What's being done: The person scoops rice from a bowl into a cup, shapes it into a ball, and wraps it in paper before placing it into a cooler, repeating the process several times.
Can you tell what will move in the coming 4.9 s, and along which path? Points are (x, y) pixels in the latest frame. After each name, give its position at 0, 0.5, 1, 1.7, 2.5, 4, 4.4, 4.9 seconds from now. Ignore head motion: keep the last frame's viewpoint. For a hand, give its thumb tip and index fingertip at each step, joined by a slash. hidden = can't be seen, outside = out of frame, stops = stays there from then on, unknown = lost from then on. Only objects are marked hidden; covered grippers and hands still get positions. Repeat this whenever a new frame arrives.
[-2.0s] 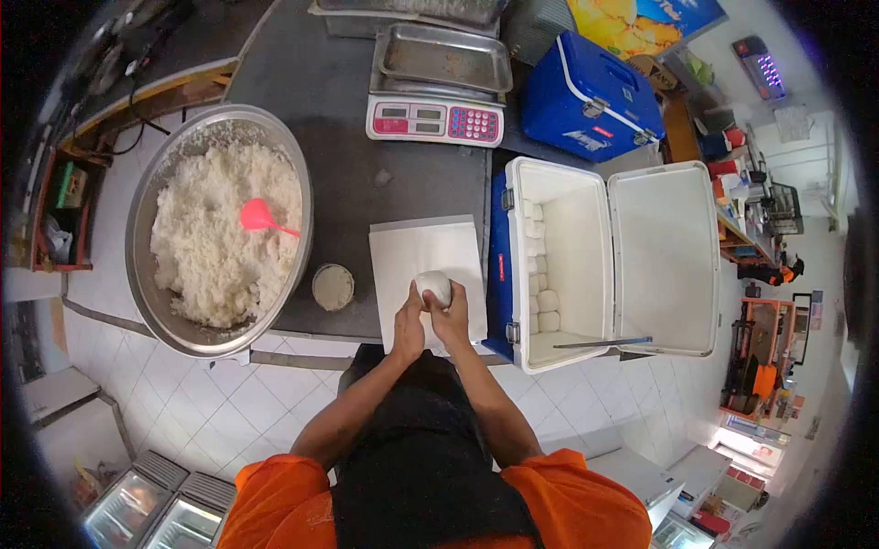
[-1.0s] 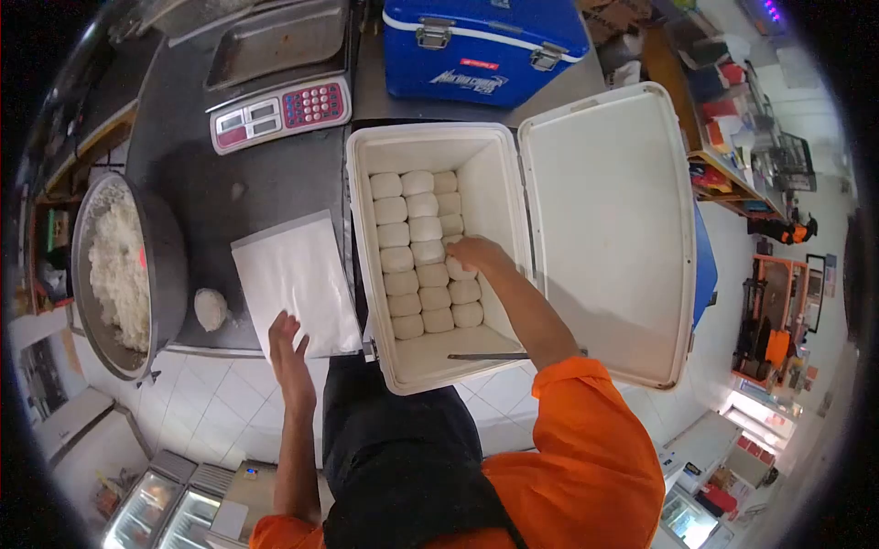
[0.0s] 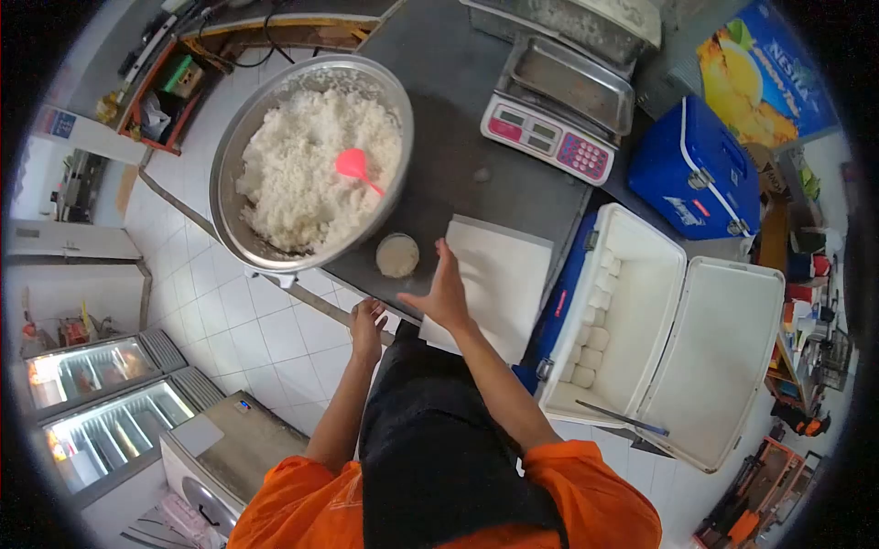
small measuring cup: (397, 255) (459, 302) (493, 296) (225, 289) (224, 227) (192, 231) (255, 212) (296, 172)
pink plastic rice scoop: (356, 166) (356, 166) (356, 166) (341, 160) (346, 180) (319, 222) (314, 170) (276, 164)
left hand: (364, 301)/(373, 298) (451, 265)/(473, 282) (507, 319)/(507, 285) (198, 284)/(216, 274) (214, 212)/(223, 212) (173, 221)/(187, 218) (227, 194)/(247, 190) (279, 153)/(290, 150)
right hand: (403, 295)/(443, 240) (438, 330)/(496, 289) (509, 383)/(534, 371) (355, 164)/(360, 162) (351, 175)/(357, 178) (324, 220)/(323, 231) (316, 163)/(319, 174) (277, 182)/(290, 170)

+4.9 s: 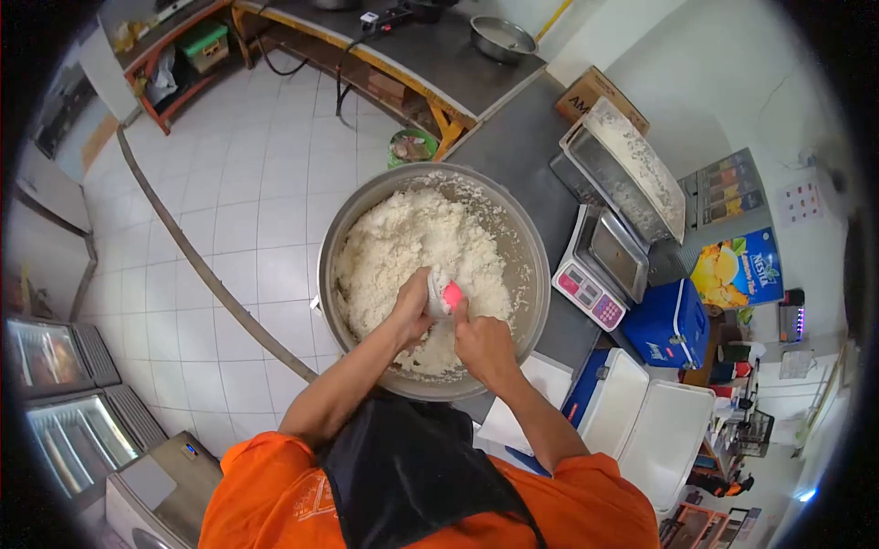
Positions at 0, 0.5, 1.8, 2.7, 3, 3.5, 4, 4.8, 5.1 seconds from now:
small measuring cup: (437, 294) (434, 280) (424, 272) (434, 289) (412, 277) (517, 412) (486, 369) stops
pink plastic rice scoop: (452, 295) (518, 267) (502, 291) (474, 285) (460, 321) (467, 339) stops
left hand: (431, 269)/(446, 274) (422, 258)/(443, 259) (414, 245)/(435, 243) (431, 267)/(450, 270) (398, 257)/(422, 255) (480, 383)/(481, 379) (516, 434)/(507, 432) (518, 440)/(515, 419) (529, 440)/(523, 420)
right hand: (460, 320)/(465, 308) (533, 296)/(530, 291) (512, 315)/(510, 306) (488, 311)/(482, 318) (480, 334)/(484, 337) (500, 420)/(567, 404) (536, 412)/(545, 407) (534, 433)/(537, 430) (539, 428)/(536, 428)

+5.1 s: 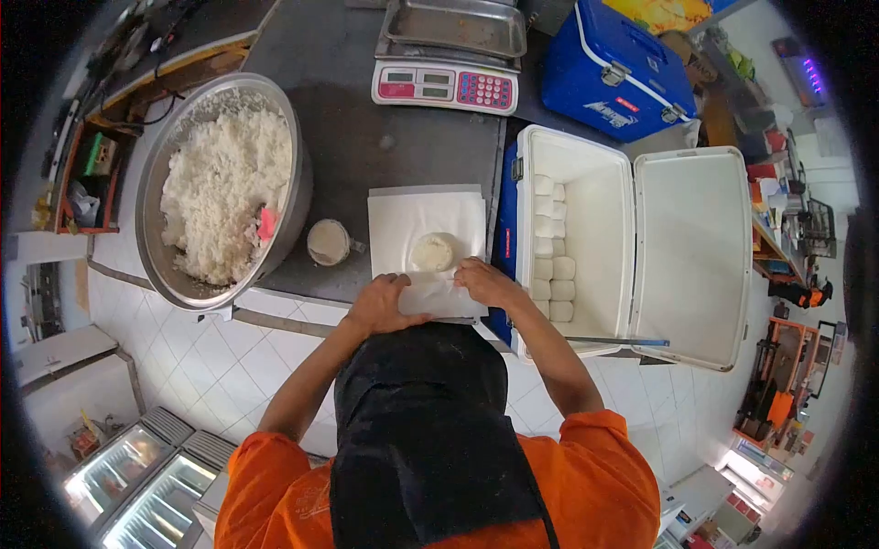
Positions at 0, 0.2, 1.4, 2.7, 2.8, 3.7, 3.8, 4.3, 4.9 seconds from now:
white wrapping paper sheet: (429, 255) (428, 255) (426, 250) (424, 235) (423, 234) (433, 256) stops
left hand: (421, 309)/(406, 283) (408, 292)/(401, 283) (383, 305)/(385, 300) (436, 274)/(441, 252) (435, 273)/(440, 252) (414, 272)/(413, 255) (408, 267)/(408, 247) (408, 265)/(413, 252) (415, 260)/(420, 248)
right hand: (460, 285)/(461, 285) (463, 286)/(465, 285) (480, 300)/(472, 298) (444, 209)/(445, 209) (445, 212)/(442, 214) (451, 278)/(456, 264) (458, 270)/(461, 257) (459, 272)/(455, 260) (421, 255)/(447, 236)

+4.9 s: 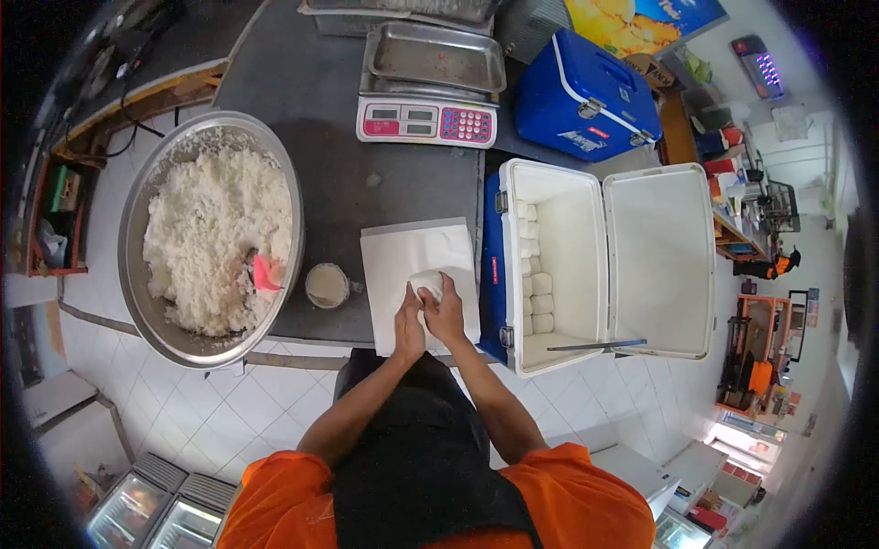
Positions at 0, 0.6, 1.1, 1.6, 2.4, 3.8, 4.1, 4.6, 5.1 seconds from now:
small measuring cup: (327, 285) (327, 285) (327, 285) (327, 285) (381, 310) (179, 374) (151, 342) stops
pink plastic rice scoop: (264, 274) (264, 274) (264, 274) (264, 274) (264, 274) (241, 274) (201, 271) (204, 282) (199, 283)
molded rice ball: (427, 285) (558, 277) (538, 267) (563, 262) hidden hidden hidden hidden hidden
white wrapping paper sheet: (427, 285) (556, 277) (537, 267) (563, 262) hidden hidden hidden hidden hidden
left hand: (417, 298)/(418, 284) (551, 272)/(546, 265) (437, 333)/(429, 325) (376, 371)/(381, 363) (360, 283)/(388, 284) (156, 383)/(166, 367) (145, 338)/(145, 330) stops
right hand: (420, 292)/(441, 271) (569, 289)/(573, 265) (538, 267)/(527, 258) (555, 211)/(559, 202) (376, 339)/(413, 278) (266, 271)/(274, 267) (224, 266)/(225, 253) (221, 274)/(225, 274) (222, 280)/(216, 268)

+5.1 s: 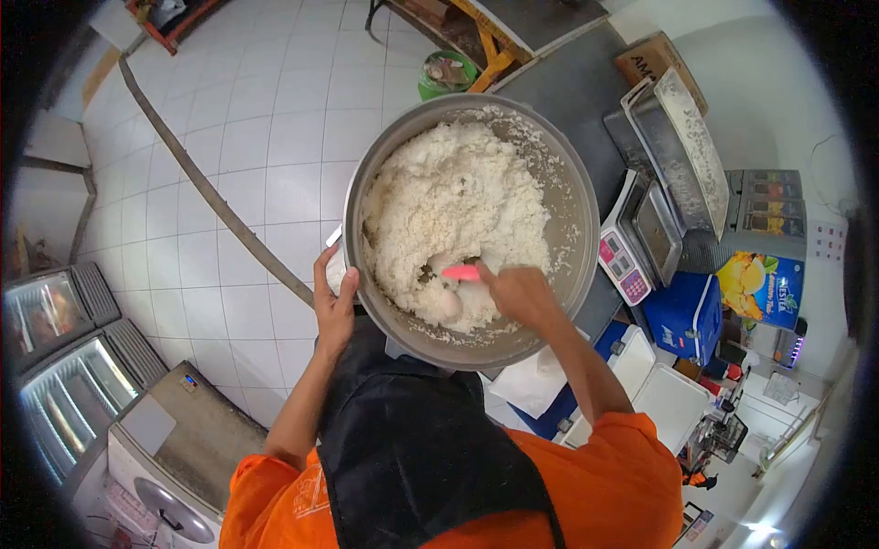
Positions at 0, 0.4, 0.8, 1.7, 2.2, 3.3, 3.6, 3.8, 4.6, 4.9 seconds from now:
small measuring cup: (336, 270) (335, 271) (440, 277) (473, 259) (476, 249) (472, 246) (474, 243) (474, 245) (461, 245) (472, 242)
pink plastic rice scoop: (463, 273) (459, 298) (509, 253) (508, 267) (501, 262) (519, 261) (525, 265) (510, 264) (511, 243) (520, 245)
left hand: (354, 269)/(338, 246) (350, 271)/(334, 248) (419, 255)/(435, 242) (463, 230)/(486, 235) (465, 224)/(490, 234) (459, 223)/(491, 227) (461, 218)/(491, 223) (462, 219)/(480, 220) (446, 218)/(463, 214) (455, 216)/(473, 211)
right hand: (493, 293)/(481, 271) (471, 299)/(463, 304) (518, 257)/(510, 266) (537, 293)/(535, 266) (511, 292)/(508, 286) (517, 295)/(517, 280) (525, 293)/(531, 279) (508, 291)/(507, 280) (512, 271)/(513, 259) (519, 272)/(514, 262)

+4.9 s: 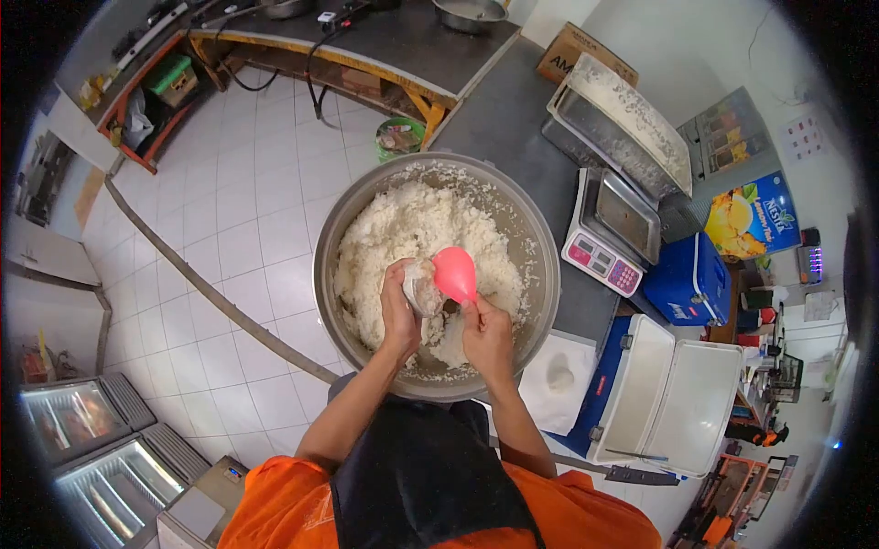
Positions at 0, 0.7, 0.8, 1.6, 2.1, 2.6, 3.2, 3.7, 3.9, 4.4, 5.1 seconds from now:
small measuring cup: (422, 287) (384, 271) (393, 268) (358, 232) (278, 335) (292, 346) (314, 337) (340, 331) (365, 323) (420, 295) (429, 308)
pink plastic rice scoop: (456, 276) (480, 318) (480, 288) (479, 271) (447, 312) (434, 351) (453, 337) (462, 354) (471, 321) (428, 290) (442, 291)
left hand: (399, 270)/(415, 260) (348, 257)/(380, 246) (353, 248)/(390, 241) (295, 221)/(356, 202) (230, 337)/(266, 307) (245, 344)/(280, 317) (263, 331)/(302, 307) (292, 318)/(339, 301) (332, 307)/(360, 292) (402, 275)/(425, 273) (416, 278)/(435, 279)
right hand: (467, 301)/(464, 293) (496, 333)/(501, 322) (499, 317)/(499, 298) (506, 279)/(504, 270) (470, 321)/(471, 321) (458, 352)/(446, 342) (481, 338)/(480, 333) (484, 341)/(483, 341) (493, 327)/(482, 323) (455, 321)/(455, 298) (465, 312)/(470, 319)

